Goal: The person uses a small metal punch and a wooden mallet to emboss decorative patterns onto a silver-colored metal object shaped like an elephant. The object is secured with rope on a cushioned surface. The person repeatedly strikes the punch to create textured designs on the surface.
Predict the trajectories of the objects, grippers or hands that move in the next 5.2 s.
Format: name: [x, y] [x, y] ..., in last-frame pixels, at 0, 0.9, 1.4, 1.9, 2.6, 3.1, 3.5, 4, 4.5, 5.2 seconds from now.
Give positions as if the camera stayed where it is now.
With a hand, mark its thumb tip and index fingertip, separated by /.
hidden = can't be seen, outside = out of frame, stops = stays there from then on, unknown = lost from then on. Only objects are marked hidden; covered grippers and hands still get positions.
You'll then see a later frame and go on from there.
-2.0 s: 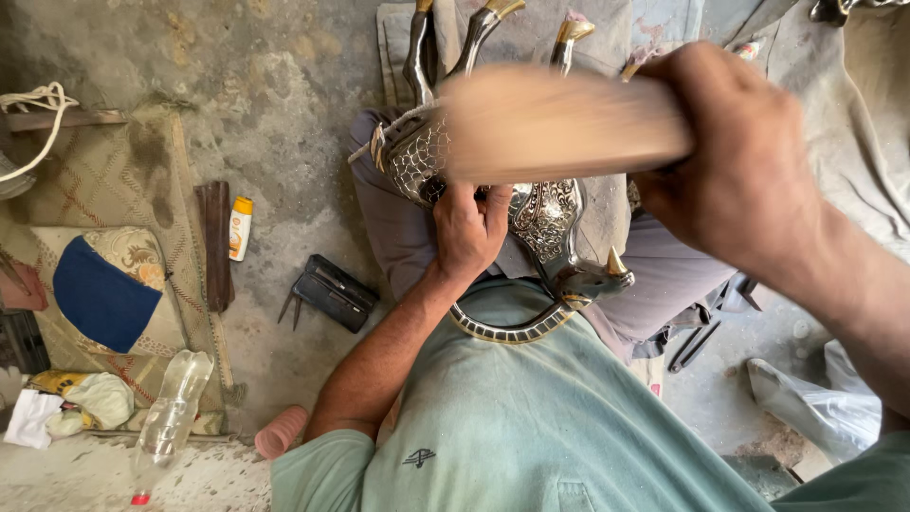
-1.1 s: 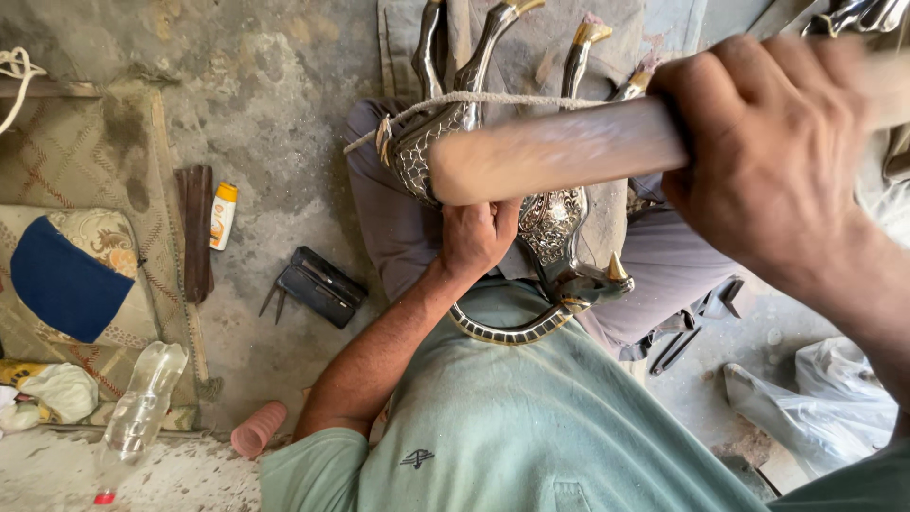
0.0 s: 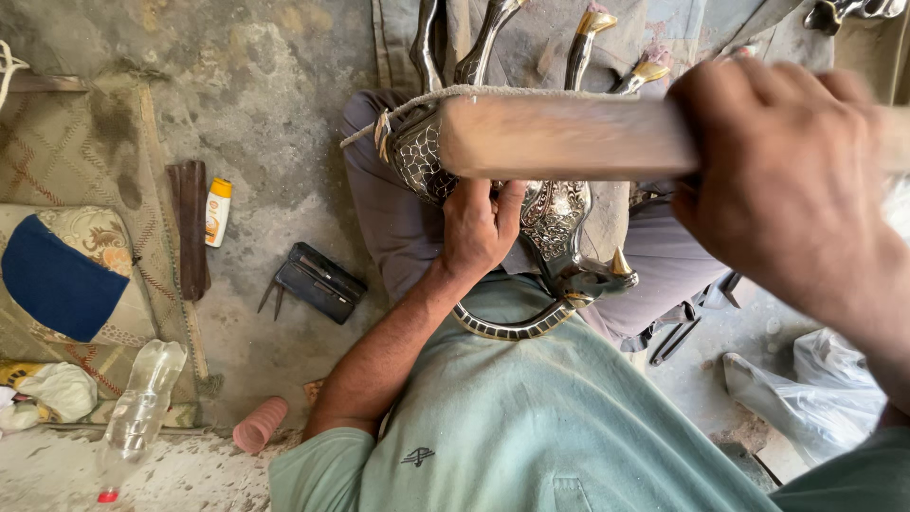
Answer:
flat wooden mallet stick: [661, 138] [672, 161] [643, 144] [651, 137] [634, 122] [634, 139] [639, 146] [677, 98] [645, 110] [623, 106]
left hand: [520, 181]/[507, 157] [503, 196]/[496, 176] [508, 189]/[488, 171] [505, 180]/[489, 167] [508, 175]/[495, 173] [511, 183]/[502, 189] [513, 182]/[492, 177] [530, 164]/[503, 146] [543, 162]/[526, 158] [537, 163]/[521, 159]
right hand: [684, 145]/[711, 121] [694, 173]/[695, 107] [681, 123]/[721, 118] [666, 131]/[695, 105] [672, 131]/[670, 84] [668, 112]/[670, 93] [680, 131]/[679, 98] [712, 158]/[730, 60] [673, 99]/[674, 80] [655, 85]/[642, 72]

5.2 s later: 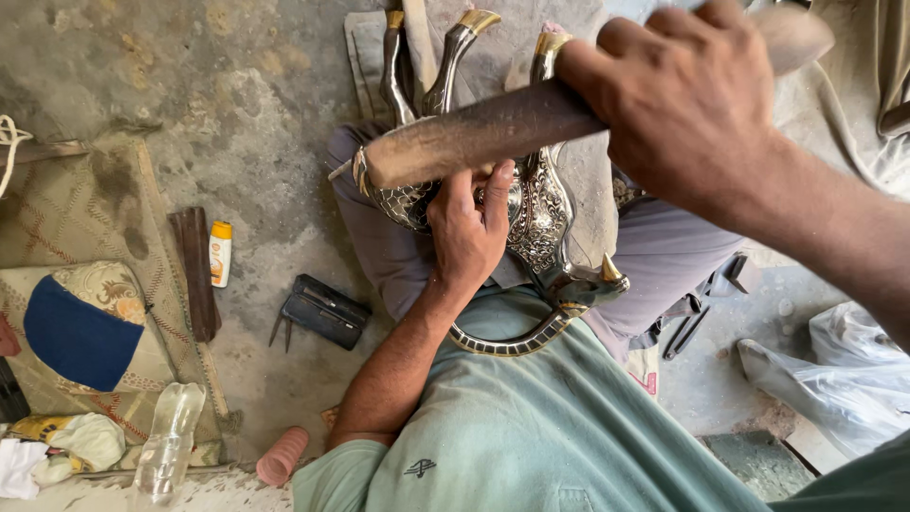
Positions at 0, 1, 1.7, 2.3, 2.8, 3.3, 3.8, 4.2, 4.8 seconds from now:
flat wooden mallet stick: [583, 104] [586, 99] [652, 62] [642, 79] [640, 77] [664, 85] [677, 81] [643, 108] [720, 227]
small metal punch: [482, 171] [490, 166] [511, 139] [515, 141] [517, 137] [538, 135] [492, 148] [506, 157] [339, 261]
left hand: [511, 168]/[496, 166] [514, 169]/[499, 176] [537, 150]/[513, 142] [534, 150]/[519, 126] [532, 152]/[521, 129] [553, 162]/[539, 127] [518, 161]/[496, 135] [528, 162]/[510, 162] [362, 254]/[340, 249]
right hand: [611, 81]/[596, 69] [610, 71]/[615, 63] [705, 102]/[697, 48] [700, 83]/[670, 67] [703, 94]/[677, 62] [706, 108]/[682, 74] [686, 121]/[705, 56] [680, 100]/[678, 87] [673, 244]/[701, 234]

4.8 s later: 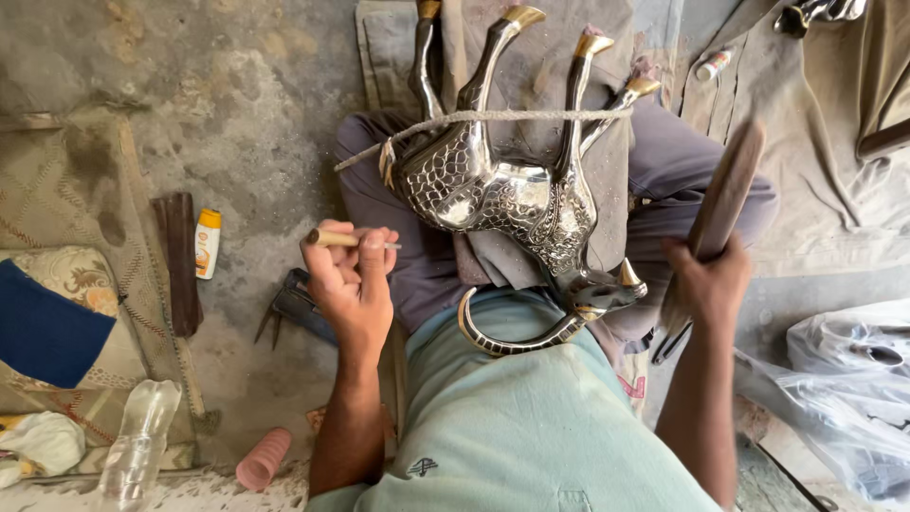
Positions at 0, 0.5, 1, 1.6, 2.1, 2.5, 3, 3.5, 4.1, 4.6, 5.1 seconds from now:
flat wooden mallet stick: [712, 228] [667, 248] [666, 260] [710, 165] [694, 112] [739, 73] [703, 110] [723, 118] [717, 145] [731, 186] [724, 177]
small metal punch: [351, 240] [358, 267] [488, 183] [530, 153] [521, 154] [523, 148] [527, 149] [529, 153] [521, 167] [546, 148] [589, 166]
left hand: [376, 234]/[352, 229] [381, 266]/[353, 243] [513, 197]/[501, 167] [546, 168]/[533, 133] [540, 157]/[529, 143] [541, 162]/[528, 133] [543, 166]/[531, 132] [546, 167]/[536, 135] [543, 170]/[526, 162] [566, 166]/[554, 131] [588, 194]/[599, 151]
right hand: [669, 243]/[693, 235] [636, 259]/[653, 252] [632, 277]/[658, 267] [711, 158]/[671, 104] [745, 125]/[689, 52] [709, 127]/[726, 32] [735, 125]/[738, 41] [734, 114]/[709, 88] [744, 137]/[710, 100] [760, 197]/[754, 157] [716, 169]/[708, 143]

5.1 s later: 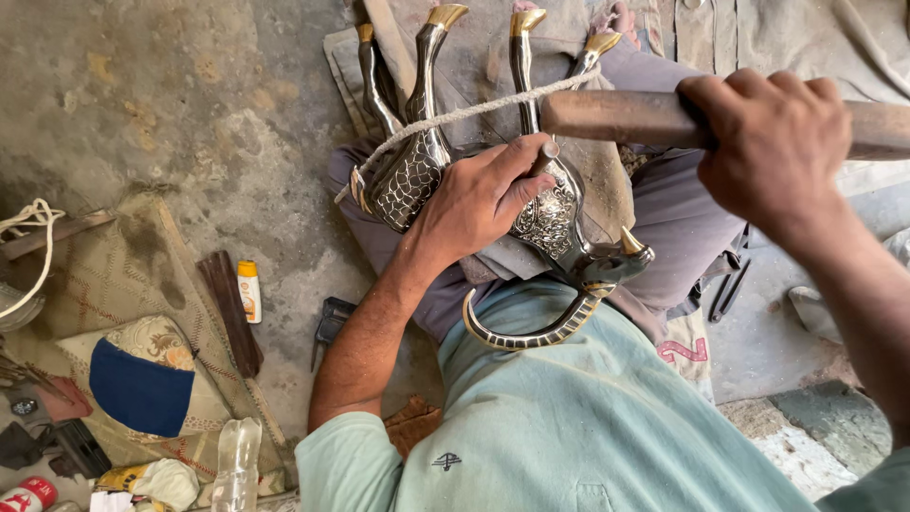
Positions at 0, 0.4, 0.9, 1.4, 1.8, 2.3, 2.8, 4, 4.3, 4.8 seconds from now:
flat wooden mallet stick: [718, 124] [758, 69] [730, 77] [708, 119] [719, 133] [733, 141] [722, 217] [745, 173] [729, 179] [791, 158]
small metal punch: [543, 158] [536, 154] [536, 151] [536, 160] [541, 158] [535, 161] [559, 158] [583, 169] stops
left hand: [550, 186]/[548, 140] [547, 179]/[541, 135] [549, 177]/[545, 132] [552, 176]/[546, 141] [556, 178]/[554, 134] [551, 182]/[539, 149] [568, 183]/[562, 143] [582, 200]/[589, 158] stops
right hand: [707, 117]/[689, 90] [701, 127]/[711, 101] [703, 126]/[714, 93] [722, 119]/[717, 75] [724, 139]/[729, 85] [732, 156]/[730, 100] [730, 227]/[731, 195] [733, 210]/[763, 147] [731, 202]/[757, 158] [744, 198]/[771, 159]

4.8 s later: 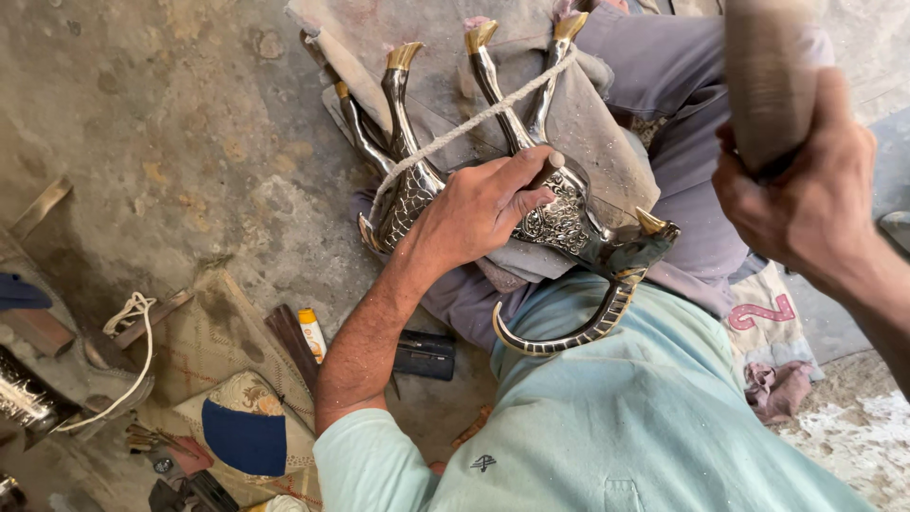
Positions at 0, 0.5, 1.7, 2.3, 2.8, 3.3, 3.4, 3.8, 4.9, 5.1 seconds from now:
flat wooden mallet stick: [771, 100] [728, 166] [729, 209] [660, 229] [655, 231] [679, 214] [661, 229] [649, 247] [699, 210] [694, 208]
small metal punch: [547, 169] [543, 175] [575, 215] [575, 213] [564, 213] [583, 207] [576, 212] [565, 214] [559, 203] [566, 206]
left hand: [553, 201]/[553, 151] [550, 201]/[549, 151] [568, 242]/[577, 201] [566, 242]/[584, 200] [564, 237]/[568, 205] [568, 232]/[590, 191] [568, 240]/[586, 196] [566, 235]/[580, 203] [556, 232]/[559, 189] [559, 235]/[567, 193]
right hand: [731, 155]/[747, 107] [741, 181]/[730, 131] [651, 282]/[711, 219] [662, 287]/[704, 221] [664, 295]/[699, 227] [670, 293]/[710, 225] [669, 292]/[716, 224] [666, 299]/[702, 233] [658, 282]/[718, 226] [664, 278]/[710, 221]

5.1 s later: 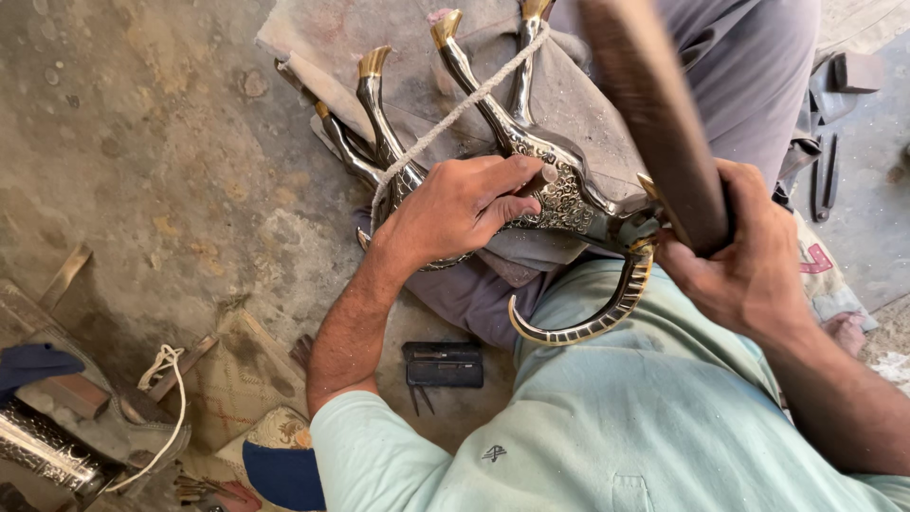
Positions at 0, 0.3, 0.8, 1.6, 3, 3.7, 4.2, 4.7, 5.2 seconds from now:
flat wooden mallet stick: [675, 164] [673, 163] [682, 160] [656, 169] [481, 177] [571, 142] [728, 93] [709, 86] [745, 58]
small metal punch: [540, 179] [541, 178] [539, 175] [545, 179] [439, 246] [415, 267] [394, 317] [410, 290] [456, 232]
left hand: [538, 210]/[540, 165] [538, 209]/[537, 171] [539, 204]/[537, 163] [540, 211]/[548, 163] [457, 233]/[438, 222] [431, 250]/[419, 250] [402, 309]/[386, 302] [430, 286]/[410, 276] [482, 227]/[453, 219]
right hand: [657, 241]/[694, 174] [661, 242]/[694, 176] [652, 241]/[689, 192] [660, 248]/[692, 187] [546, 160]/[494, 126] [643, 117]/[609, 110] [689, 155]/[715, 123] [686, 155]/[719, 125] [716, 142]/[748, 92]

